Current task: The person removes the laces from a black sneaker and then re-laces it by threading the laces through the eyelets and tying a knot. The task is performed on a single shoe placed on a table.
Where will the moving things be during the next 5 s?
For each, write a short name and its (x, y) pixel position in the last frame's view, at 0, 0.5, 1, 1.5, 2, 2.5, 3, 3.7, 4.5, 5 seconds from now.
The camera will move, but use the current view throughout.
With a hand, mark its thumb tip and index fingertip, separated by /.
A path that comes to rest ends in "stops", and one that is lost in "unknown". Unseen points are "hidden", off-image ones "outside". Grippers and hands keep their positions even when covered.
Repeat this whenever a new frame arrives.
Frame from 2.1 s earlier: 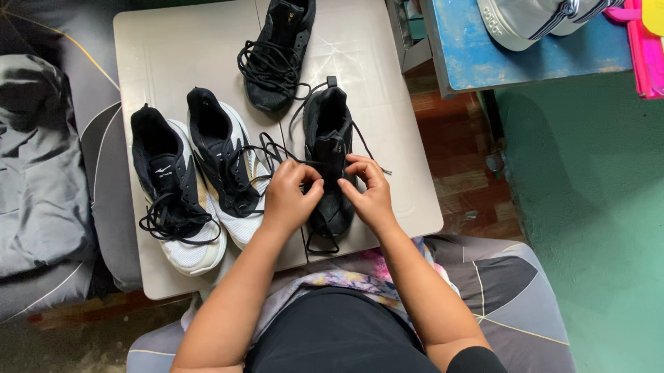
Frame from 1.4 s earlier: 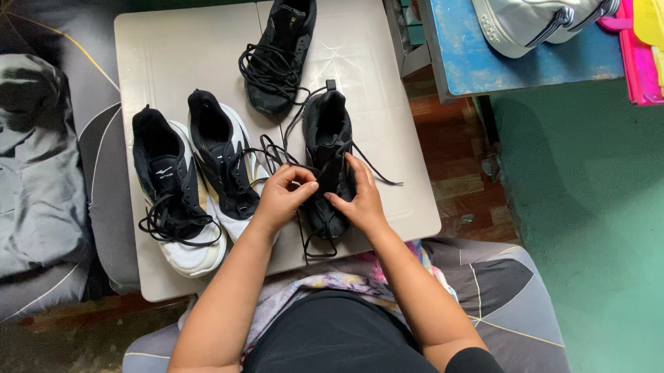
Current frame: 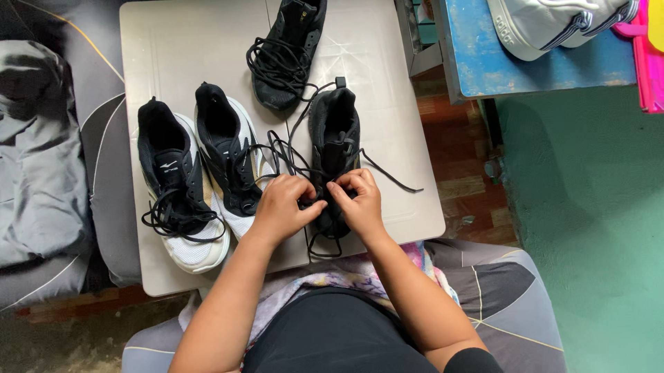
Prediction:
black shoelace: (324, 181) (323, 181) (325, 183) (335, 180) (333, 179) (332, 179) (342, 173) (329, 177) (364, 156) (382, 152)
left hand: (321, 205)/(308, 197) (324, 199)/(305, 187) (319, 201)/(317, 188) (316, 200)/(316, 187) stops
right hand: (330, 186)/(336, 186) (330, 188)/(336, 187) (328, 189)/(335, 188) (349, 172)/(355, 178) (353, 170)/(352, 169) (337, 182)/(340, 181) (345, 172)/(348, 171) (334, 183)/(334, 176) (374, 154)/(376, 130) (390, 147)/(393, 115)

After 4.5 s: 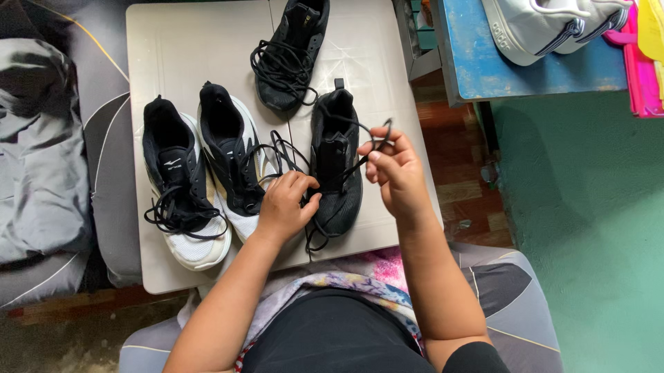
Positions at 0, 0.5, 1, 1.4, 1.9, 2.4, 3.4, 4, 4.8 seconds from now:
black shoelace: (365, 155) (383, 151) (353, 160) (332, 181) (318, 181) (333, 177) (342, 179) (338, 167) (312, 145)
left hand: (318, 197)/(313, 188) (317, 197)/(313, 187) (318, 190)/(315, 185) (314, 171)/(316, 181) (313, 165)/(330, 160) (326, 188)/(343, 189) (328, 173)/(341, 157) (338, 166)/(353, 158) (301, 112)/(321, 118)
right hand: (374, 154)/(376, 131) (391, 146)/(394, 115) (356, 177)/(355, 147) (339, 198)/(334, 167) (327, 221)/(320, 206) (361, 172)/(348, 158) (351, 180)/(350, 165) (335, 190)/(336, 178) (316, 202)/(311, 178)

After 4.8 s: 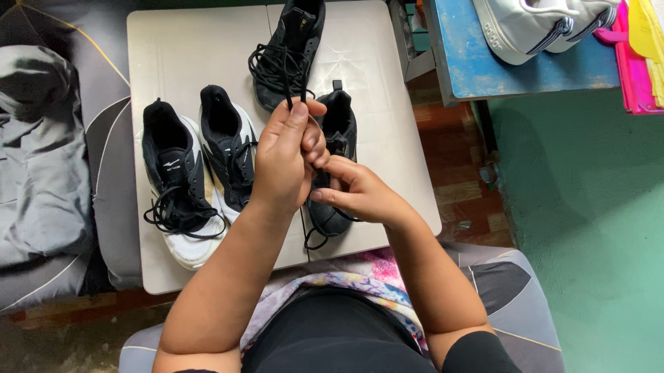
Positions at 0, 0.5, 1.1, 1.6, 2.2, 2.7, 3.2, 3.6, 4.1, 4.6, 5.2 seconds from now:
black shoelace: (309, 140) (301, 161) (301, 143) (307, 156) (313, 153) (325, 156) (323, 173) (326, 176) (327, 177) (332, 173) (334, 168)
left hand: (298, 106)/(317, 112) (263, 89)/(284, 94) (235, 93)/(256, 95) (277, 117)/(289, 122) (323, 165)/(325, 158) (312, 159)/(313, 154) (317, 177)/(308, 170) (323, 180)/(317, 168) (325, 181)/(320, 176) (329, 174)/(323, 169) (327, 162)/(324, 151)
right hand: (314, 198)/(309, 174) (315, 189)/(318, 183) (323, 146)/(328, 134) (319, 145)/(325, 138) (327, 152)/(327, 144) (354, 163)/(354, 159) (336, 182)/(336, 173) (334, 186)/(336, 177) (337, 185)/(339, 172) (344, 185)/(344, 170) (346, 183)/(345, 168)

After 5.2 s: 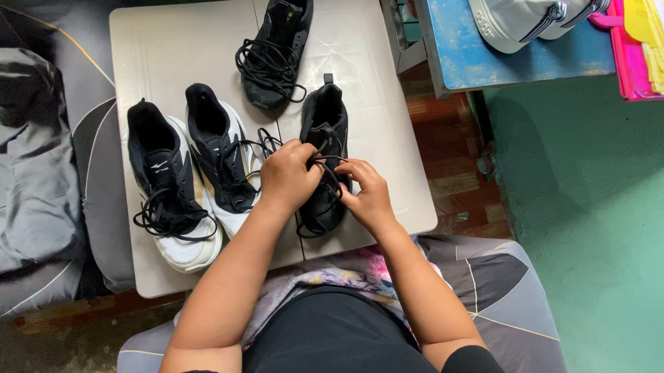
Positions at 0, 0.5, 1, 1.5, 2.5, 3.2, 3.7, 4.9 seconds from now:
black shoelace: (326, 169) (326, 167) (325, 165) (318, 160) (299, 158) (306, 162) (311, 168) (315, 166)
left hand: (318, 162)/(315, 152) (318, 162)/(312, 153) (313, 157)/(310, 152) (306, 150)/(301, 149) (270, 144)/(269, 145) (294, 178)/(292, 174) (306, 184)/(296, 181) (320, 174)/(317, 172)

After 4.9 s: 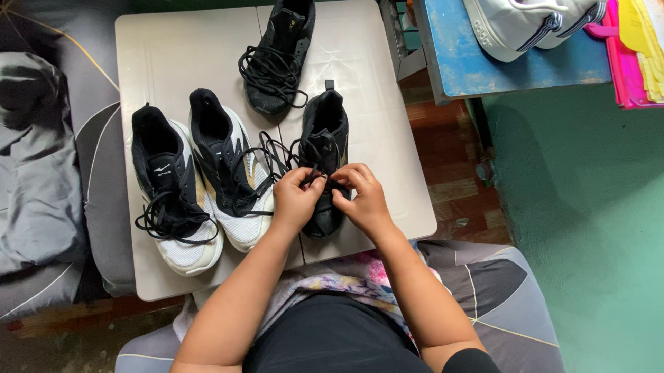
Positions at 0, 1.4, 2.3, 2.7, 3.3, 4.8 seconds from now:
black shoelace: (317, 171) (306, 173) (300, 169) (297, 169) (296, 158) (329, 150)
left hand: (322, 179)/(319, 176) (313, 192)/(297, 198) (292, 173)/(288, 182) (285, 166)/(294, 177) (298, 152)/(321, 153) (283, 145)/(297, 147)
right hand: (334, 192)/(334, 176) (331, 208)/(328, 196) (332, 209)/(334, 202) (333, 200)/(331, 191) (304, 198)/(304, 173) (356, 148)/(355, 136)

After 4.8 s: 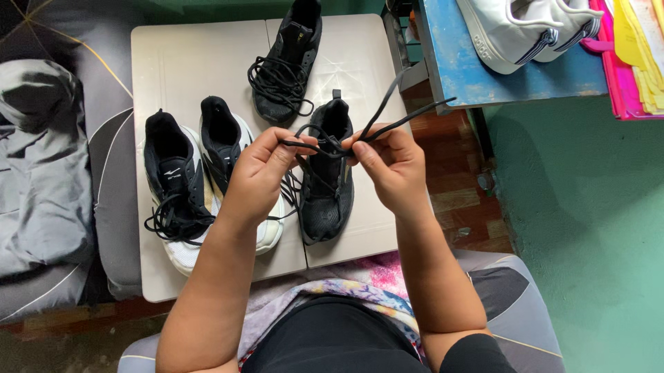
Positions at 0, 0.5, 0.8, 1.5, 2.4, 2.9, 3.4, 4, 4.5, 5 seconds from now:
black shoelace: (334, 148) (335, 147) (336, 148) (331, 144) (324, 147) (324, 147) (325, 147) (323, 149) (323, 154) (320, 158)
left hand: (290, 143)/(303, 146) (306, 145)/(313, 144) (300, 152)/(287, 120) (306, 184)/(302, 177) (321, 191)/(329, 180) (327, 182)/(327, 176) (325, 176)/(323, 170) (306, 171)/(303, 163) (308, 191)/(297, 179) (316, 196)/(301, 175)
right hand: (360, 147)/(360, 136) (350, 154)/(352, 143) (357, 150)/(360, 136) (341, 158)/(344, 142) (336, 195)/(336, 158) (341, 194)/(339, 158) (341, 194)/(338, 158) (339, 196)/(338, 159) (325, 191)/(323, 182) (320, 186)/(314, 177)

